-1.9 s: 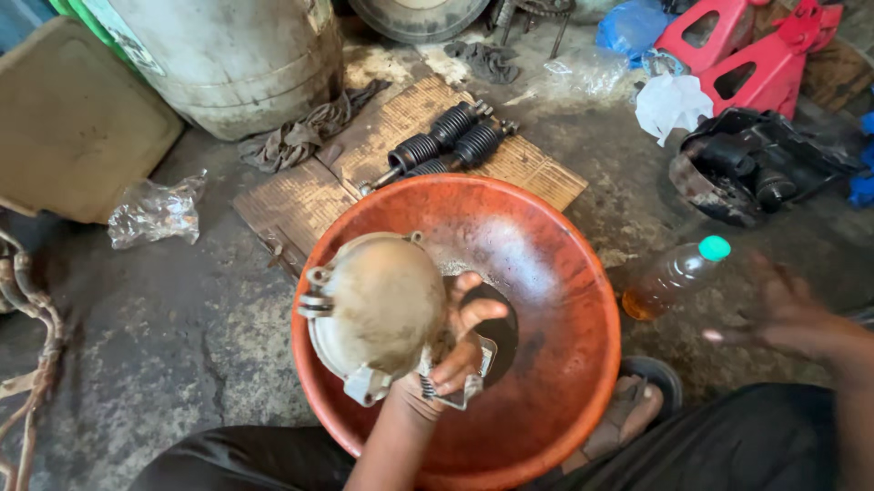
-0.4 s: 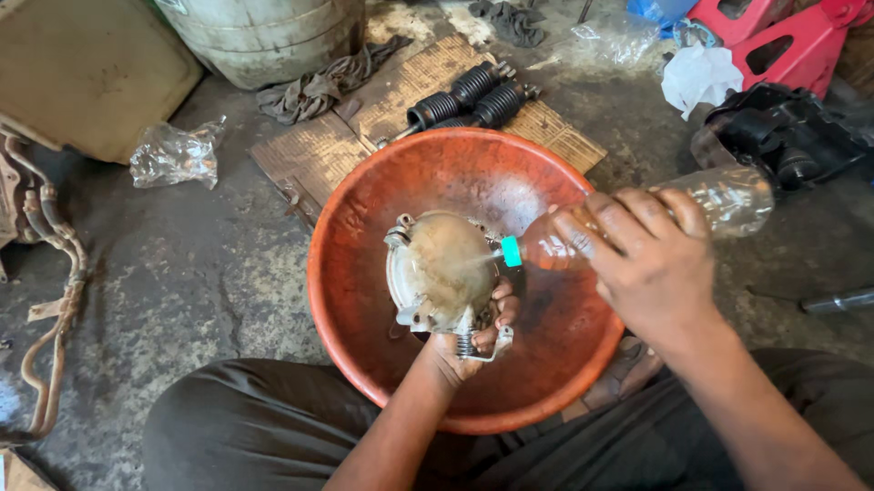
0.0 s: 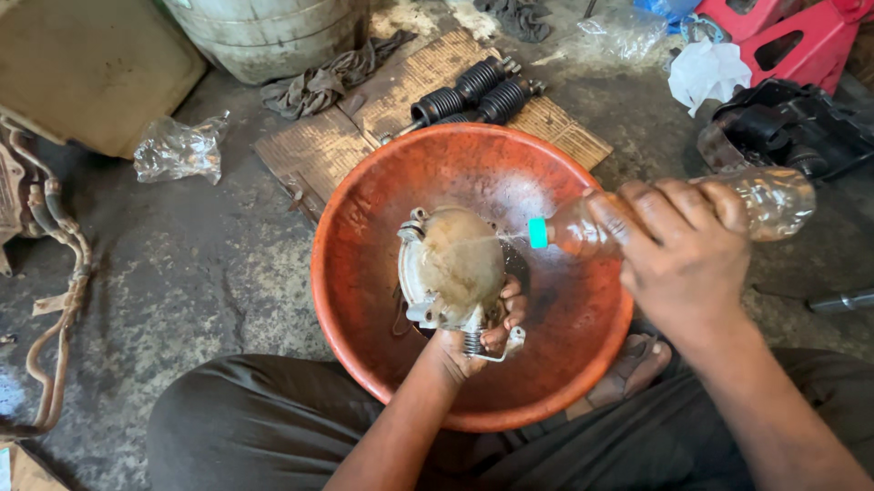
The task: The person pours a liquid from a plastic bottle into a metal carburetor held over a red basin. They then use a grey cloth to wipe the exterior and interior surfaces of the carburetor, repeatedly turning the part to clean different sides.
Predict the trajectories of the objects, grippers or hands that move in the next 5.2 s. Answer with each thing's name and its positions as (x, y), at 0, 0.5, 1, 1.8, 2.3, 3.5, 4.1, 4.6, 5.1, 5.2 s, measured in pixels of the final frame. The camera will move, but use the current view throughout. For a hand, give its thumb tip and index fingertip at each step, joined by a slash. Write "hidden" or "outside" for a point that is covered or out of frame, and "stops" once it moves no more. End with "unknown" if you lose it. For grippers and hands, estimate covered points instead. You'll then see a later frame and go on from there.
round metal carburetor cover with spring lever: (453, 267) (444, 269) (441, 271) (448, 258) (470, 238) (457, 236) (468, 240) (467, 241) (451, 238) (449, 237)
clear plastic bottle with green cap: (676, 215) (671, 235) (690, 252) (659, 254) (673, 263) (569, 368) (581, 357) (573, 359) (573, 355) (568, 374)
left hand: (480, 277)/(503, 294) (475, 279)/(493, 293) (478, 279)/(491, 297) (464, 263)/(484, 255) (446, 239)/(437, 218) (434, 235)/(427, 210) (445, 240)/(438, 214) (439, 242)/(429, 220) (427, 241)/(416, 217) (425, 242)/(415, 218)
right hand: (627, 241)/(598, 195) (627, 259)/(599, 218) (646, 271)/(622, 218) (623, 282)/(595, 227) (640, 284)/(617, 224) (526, 321)/(515, 331) (535, 310)/(522, 321) (539, 315)/(527, 326) (539, 308)/(528, 328) (526, 323)/(523, 343)

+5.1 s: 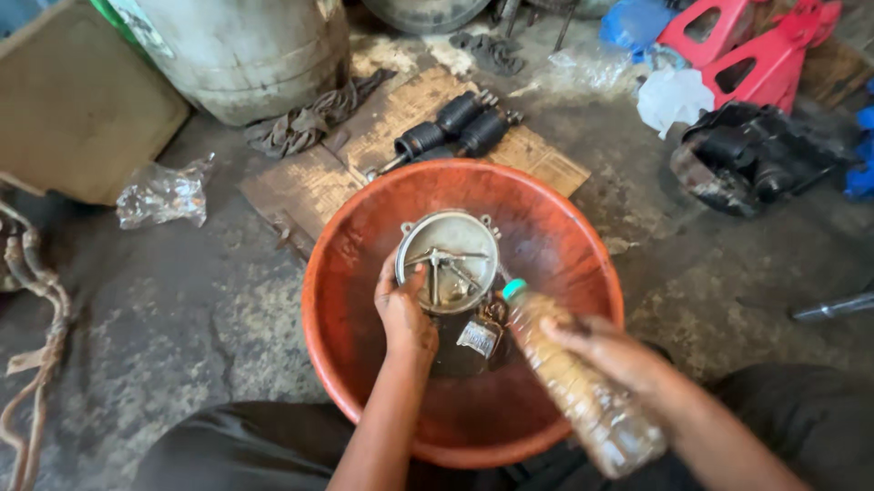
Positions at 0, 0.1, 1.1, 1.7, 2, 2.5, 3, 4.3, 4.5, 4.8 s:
round metal carburetor cover with spring lever: (448, 262) (446, 261) (471, 268) (482, 273) (485, 276) (498, 280) (491, 275) (479, 256) (486, 260) (482, 263)
clear plastic bottle with green cap: (583, 381) (578, 401) (567, 391) (565, 385) (566, 385) (559, 379) (558, 385) (545, 423) (546, 425) (549, 430)
left hand: (423, 266)/(410, 242) (421, 267)/(409, 243) (440, 276)/(437, 254) (446, 277)/(443, 255) (445, 275)/(445, 254) (466, 282)/(460, 258) (451, 276)/(448, 253) (426, 253)/(437, 234) (431, 256)/(445, 239) (428, 252)/(440, 230)
right hand: (543, 332)/(534, 353) (531, 348)/(529, 369) (531, 333)/(516, 340) (534, 324)/(520, 341) (535, 324)/(518, 337) (537, 321)/(520, 335) (533, 326)/(519, 339) (507, 364)/(496, 380) (511, 369)/(501, 380) (509, 370)/(496, 386)

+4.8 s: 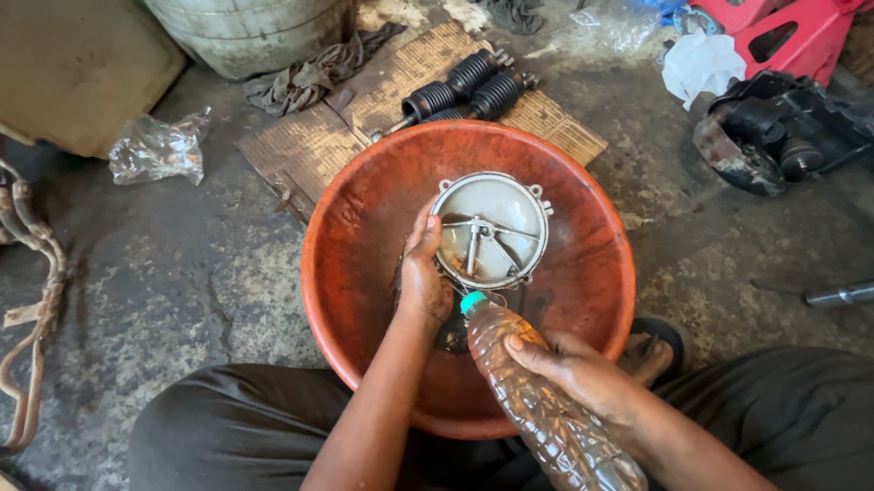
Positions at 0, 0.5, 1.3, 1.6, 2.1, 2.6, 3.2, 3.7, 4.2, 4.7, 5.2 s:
round metal carburetor cover with spring lever: (489, 230) (497, 243) (485, 236) (468, 227) (463, 233) (469, 261) (467, 282) (458, 282) (460, 274) (472, 276) (479, 279)
clear plastic bottle with green cap: (550, 402) (547, 402) (549, 404) (552, 402) (561, 396) (575, 387) (565, 400) (569, 401) (596, 356) (625, 216) (629, 205)
left hand: (433, 216)/(446, 193) (443, 224)/(460, 206) (428, 218)/(443, 196) (425, 201)/(437, 178) (427, 203)/(431, 184) (436, 223)/(441, 220) (441, 245)/(444, 248) (432, 245)/(440, 231) (438, 233)/(445, 215) (451, 230)/(461, 222) (462, 229)/(474, 221)
right hand: (512, 341)/(498, 357) (507, 341)/(492, 356) (510, 343)/(492, 350) (515, 339)/(498, 354) (529, 333)/(511, 344) (543, 325)/(523, 328) (529, 333)/(509, 342) (533, 339)/(519, 345) (553, 340)/(558, 305) (554, 247)/(537, 215) (545, 254)/(537, 236)

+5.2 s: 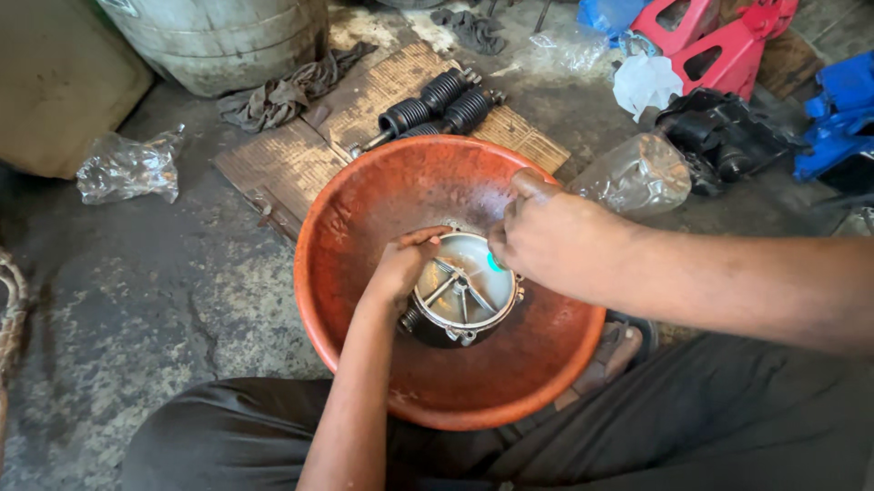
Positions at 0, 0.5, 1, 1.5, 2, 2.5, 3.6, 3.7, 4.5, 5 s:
round metal carburetor cover with spring lever: (463, 281) (465, 286) (465, 288) (464, 289) (465, 292) (456, 285) (439, 288) (442, 286) (487, 248) (499, 231)
clear plastic bottle with green cap: (598, 202) (587, 219) (581, 221) (572, 223) (565, 226) (597, 220) (643, 203) stops
left hand: (445, 235)/(456, 226) (446, 241)/(458, 231) (447, 241)/(459, 235) (447, 245)/(458, 237) (448, 245)/(460, 236) (434, 241)/(446, 234) (409, 250)/(420, 242) (411, 248)/(423, 237) (389, 235)/(410, 237) (386, 244)/(405, 244)
right hand: (527, 251)/(519, 235) (522, 264)/(515, 247) (514, 264)/(505, 248) (507, 267)/(496, 248) (507, 267)/(496, 248) (581, 235)/(576, 193) (662, 188)/(723, 147) (669, 169)/(707, 136) (518, 247)/(520, 207) (529, 236)/(524, 205)

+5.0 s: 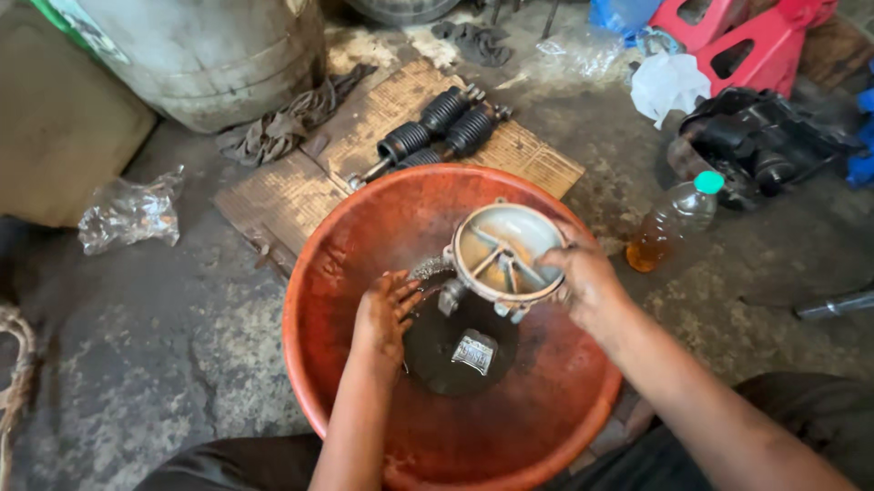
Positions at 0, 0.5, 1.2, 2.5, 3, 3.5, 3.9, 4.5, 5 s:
round metal carburetor cover with spring lever: (509, 254) (495, 253) (502, 266) (559, 270) (528, 283) (465, 241) (422, 218) (481, 240) (491, 250)
small grey wiping cloth: hidden hidden hidden hidden hidden hidden hidden (544, 249) (519, 250)
left hand: (387, 271)/(409, 269) (431, 295)/(463, 287) (468, 313)/(456, 270) (478, 307)/(501, 281) (429, 299)/(434, 259) (456, 294)/(426, 282) (421, 270)/(415, 269) (464, 284)/(463, 282) (466, 294)/(456, 286)
right hand: (543, 260)/(537, 224) (543, 265)/(521, 218) (561, 279)/(555, 250) (582, 226)/(562, 195) (566, 259)/(580, 225) (568, 260)/(571, 201) outside (543, 272)/(555, 240) (523, 286)/(529, 246)

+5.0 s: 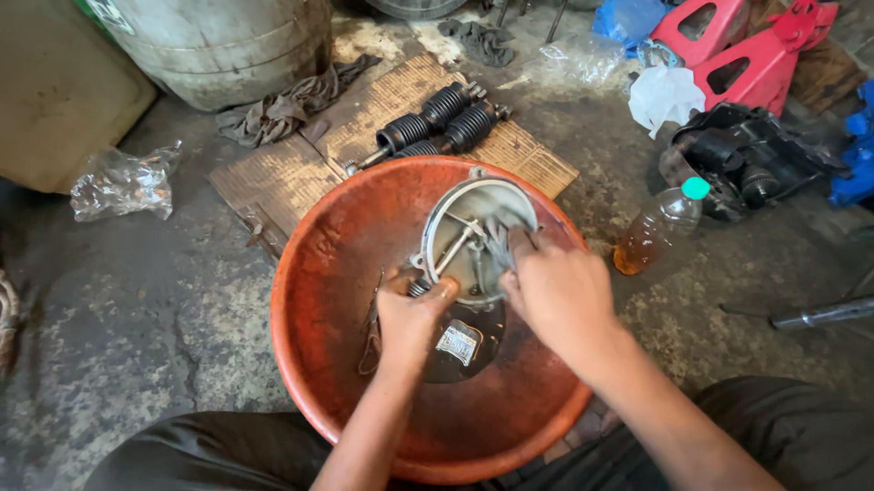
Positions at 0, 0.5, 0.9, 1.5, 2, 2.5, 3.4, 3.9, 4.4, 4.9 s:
round metal carburetor cover with spring lever: (479, 240) (501, 264) (472, 243) (488, 251) (462, 251) (478, 261) (480, 272) (479, 259) (462, 251) (500, 258)
small grey wiping cloth: (507, 241) (499, 245) (509, 276) (507, 285) (490, 275) (525, 261) (489, 271) (521, 249) (507, 299) (488, 308)
left hand: (452, 282)/(442, 274) (469, 295)/(457, 281) (441, 286)/(435, 281) (456, 297)/(452, 279) (434, 285)/(430, 272) (444, 288)/(450, 293) (450, 294)/(436, 281) (446, 288)/(451, 291) (427, 282)/(433, 283) (462, 308)/(465, 286)
right hand: (509, 278)/(517, 238) (510, 260)/(511, 222) (511, 272)/(520, 241) (512, 271)/(512, 253) (496, 291)/(491, 246) (533, 257)/(534, 238) (501, 289)/(499, 255) (526, 258)/(529, 227) (505, 292)/(500, 270) (487, 305)/(467, 272)

